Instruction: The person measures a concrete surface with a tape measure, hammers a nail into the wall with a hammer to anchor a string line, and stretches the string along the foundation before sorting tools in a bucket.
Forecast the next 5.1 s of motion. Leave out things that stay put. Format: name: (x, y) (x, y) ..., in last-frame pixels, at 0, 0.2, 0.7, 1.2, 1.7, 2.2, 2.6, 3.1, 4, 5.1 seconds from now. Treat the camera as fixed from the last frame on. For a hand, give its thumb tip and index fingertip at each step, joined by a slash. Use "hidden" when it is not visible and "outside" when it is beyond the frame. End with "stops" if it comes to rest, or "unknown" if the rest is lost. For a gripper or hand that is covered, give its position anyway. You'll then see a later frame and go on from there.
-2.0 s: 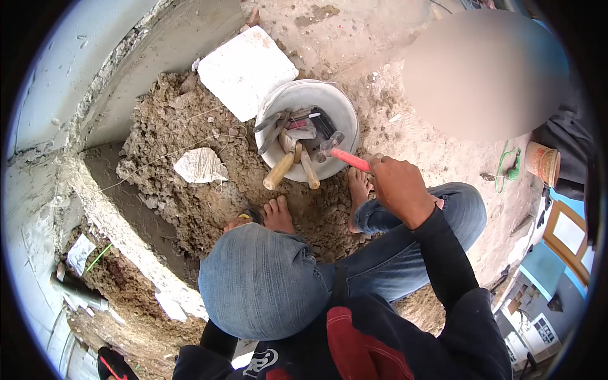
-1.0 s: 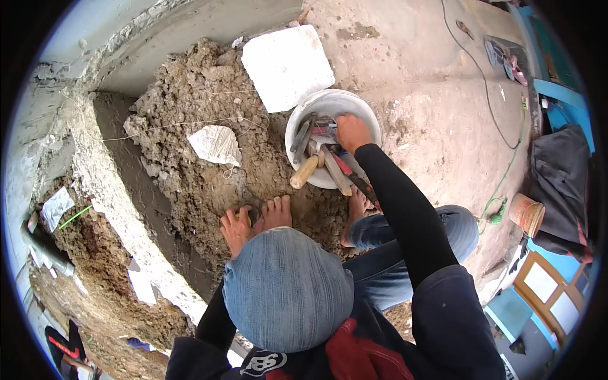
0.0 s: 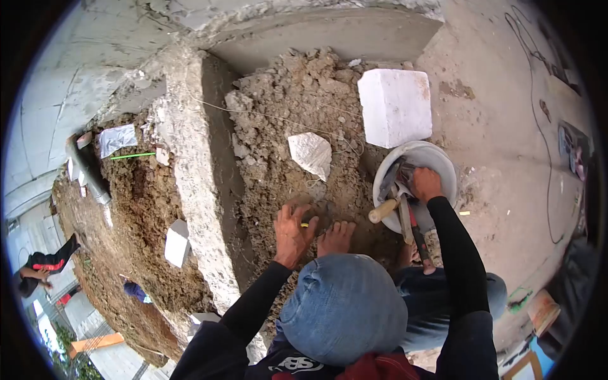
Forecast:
yellow and black tape measure: (306, 223) (305, 225) (306, 232) (306, 232) (306, 232) (306, 232) (306, 232) (305, 231) (502, 177) (502, 177)
white plastic tool bucket: (414, 186) (414, 186) (414, 186) (414, 186) (414, 186) (414, 186) (414, 186) (414, 186) (415, 188) (495, 246)
white string line wound on a flat block: (311, 155) (311, 155) (311, 155) (311, 155) (309, 155) (275, 207) (246, 269) outside outside outside
small clear plastic bag of nails: hidden hidden hidden hidden (418, 175) (451, 186) (422, 187) hidden hidden hidden
left hand: (314, 220)/(307, 207) (315, 220)/(307, 208) (313, 216)/(306, 204) (308, 176)/(292, 161) (314, 157)/(299, 151) (258, 200)/(270, 187) (214, 246)/(248, 247) (198, 366)/(236, 366) outside outside
right hand: (413, 179)/(417, 179) (412, 180)/(414, 186) (411, 176)/(413, 181) (409, 177)/(413, 180) (419, 181)/(422, 172) (441, 187)/(441, 185) (418, 190)/(415, 190) (304, 236)/(306, 220) (431, 199)/(444, 198) (527, 257)/(526, 272)

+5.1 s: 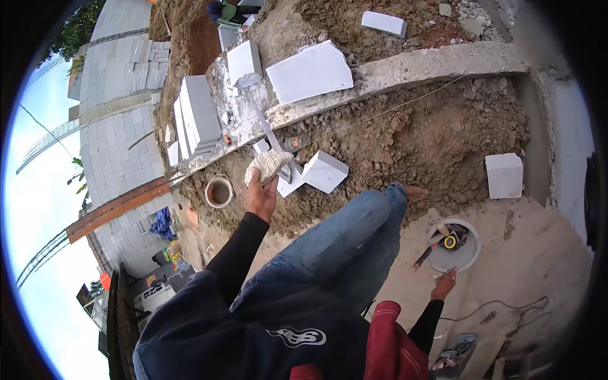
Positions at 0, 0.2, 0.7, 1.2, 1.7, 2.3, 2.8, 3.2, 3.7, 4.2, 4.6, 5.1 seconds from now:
white plastic tool bucket: (452, 246) (440, 274) (421, 310) (426, 326) (432, 343) (407, 326) (379, 310) (342, 313) (297, 296) (266, 279) (240, 267) (228, 265)
white string line wound on a flat block: (268, 165) (258, 174) (244, 228) (245, 276) (250, 293) (241, 302) (236, 309) (221, 300) (203, 297) (187, 285) (180, 280) (171, 270)
left hand: (254, 169)/(262, 164) (245, 181)/(253, 177) (235, 227)/(240, 221) (236, 277)/(243, 268) (245, 298)/(249, 290) (237, 302)/(240, 298) (230, 311)/(235, 306) (216, 303)/(221, 298) (199, 298)/(202, 294) (183, 286)/(186, 283) (177, 282)/(180, 279) (169, 270)/(170, 268)
right hand: (456, 267)/(447, 272) (443, 293)/(433, 299) (405, 329)/(409, 326) (405, 332)/(403, 331) (414, 346)/(416, 345) (399, 356)/(407, 357) (366, 331)/(378, 333) (327, 332)/(339, 335) (286, 314)/(296, 315) (256, 294)/(264, 295) (230, 279)/(236, 280) (219, 273)/(224, 275)

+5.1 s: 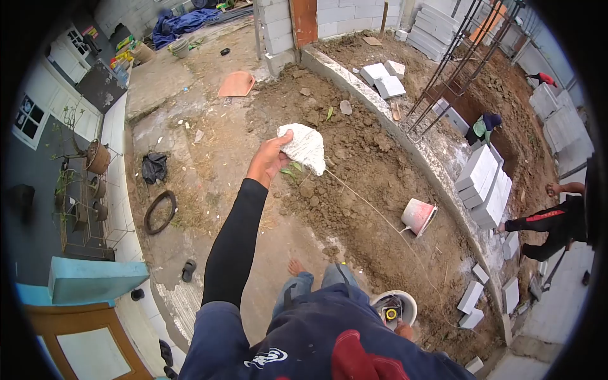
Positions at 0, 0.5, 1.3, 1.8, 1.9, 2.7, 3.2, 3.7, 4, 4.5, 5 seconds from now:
white plastic tool bucket: (394, 311) (344, 269) (283, 136) (272, 124) (274, 120) (295, 80) (285, 98) (290, 114) (291, 126) (293, 106) (294, 108)
white string line wound on a flat block: (303, 147) (251, 75) (244, 18) (265, 11) (270, 12) (295, 10) (304, 18) (308, 34) (310, 45) (311, 55) (311, 55)
left hand: (290, 131)/(294, 135) (242, 64)/(247, 70) (239, 13)/(244, 17) (261, 6)/(264, 10) (266, 7)/(269, 10) (293, 5)/(297, 8) (303, 14)/(307, 16) (313, 29)/(313, 34) (317, 41)/(316, 45) (318, 52)/(316, 54) (318, 52)/(316, 53)
right hand: (399, 318)/(398, 327) (344, 278)/(345, 290) (288, 136)/(290, 149) (273, 119)/(271, 130) (273, 114)/(270, 124) (291, 71)/(289, 78) (286, 88)/(278, 93) (288, 103)/(280, 106) (287, 114)/(282, 117) (310, 103)/(309, 106) (341, 121)/(340, 124)

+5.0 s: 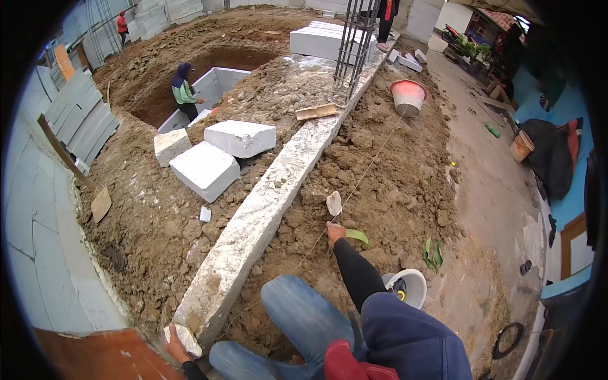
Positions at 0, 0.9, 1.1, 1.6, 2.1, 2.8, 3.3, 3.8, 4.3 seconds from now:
left hand: (170, 324)/(169, 328) (170, 323)/(169, 329) (170, 322)/(169, 329) (171, 321)/(164, 336) (240, 278)/(226, 264) (177, 371)/(179, 371) (174, 375)/(180, 374) (187, 376)/(191, 376) outside
right hand: (322, 226)/(326, 227) (334, 223)/(327, 226) (348, 223)/(339, 228) (316, 268)/(313, 277) (213, 315)/(217, 309) (247, 335)/(247, 322) (244, 337)/(243, 326) (245, 334)/(253, 331) (245, 333)/(251, 329)

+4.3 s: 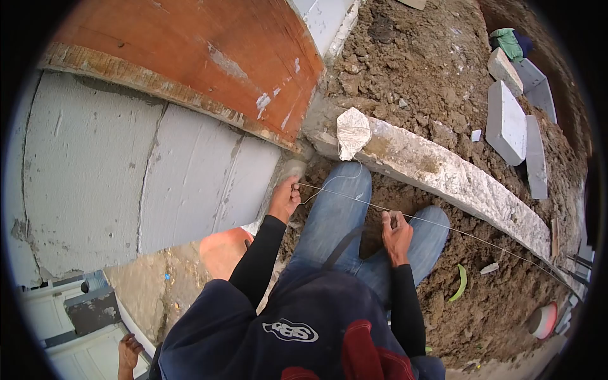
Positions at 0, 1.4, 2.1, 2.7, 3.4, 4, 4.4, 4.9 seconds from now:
left hand: (297, 177)/(294, 178) (294, 132)/(300, 137) (285, 123)/(298, 125) (311, 119)/(324, 127) (373, 165)/(363, 137) (367, 214)/(367, 204) (387, 188)/(385, 178) (391, 187)/(390, 177)
right hand: (386, 213)/(389, 217) (423, 180)/(432, 182) (450, 166)/(458, 167) (452, 167)/(458, 170) (457, 173)/(459, 174) (441, 314)/(441, 311) (407, 353)/(408, 352) (437, 298)/(440, 295)

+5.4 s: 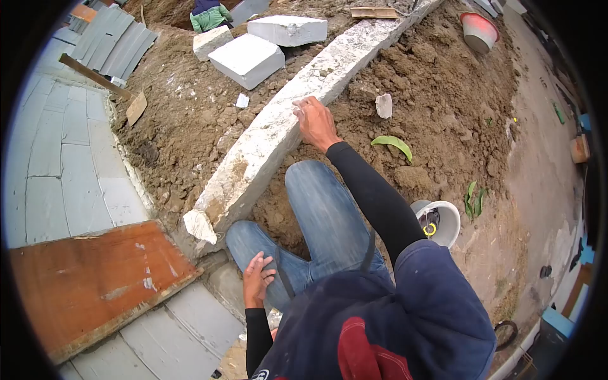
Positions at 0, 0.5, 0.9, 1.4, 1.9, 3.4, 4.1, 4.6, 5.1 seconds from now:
black marker pen: hidden hidden hidden hidden hidden (399, 204) (405, 211) (425, 131) (431, 49)
left hand: (260, 258)/(262, 253) (245, 227)/(245, 223) (235, 210)/(234, 204) (235, 212)/(233, 207) (233, 212)/(232, 207) (233, 215)/(233, 210) (239, 234)/(244, 238) (236, 235)/(239, 241) (241, 217)/(234, 225)
right hand: (298, 111)/(297, 106) (452, 226)/(452, 227) (425, 213)/(426, 212) (426, 214)/(426, 214) (441, 232)/(443, 235) (406, 209)/(400, 209) (408, 212)/(404, 209) (462, 147)/(457, 144) (409, 237)/(420, 240)

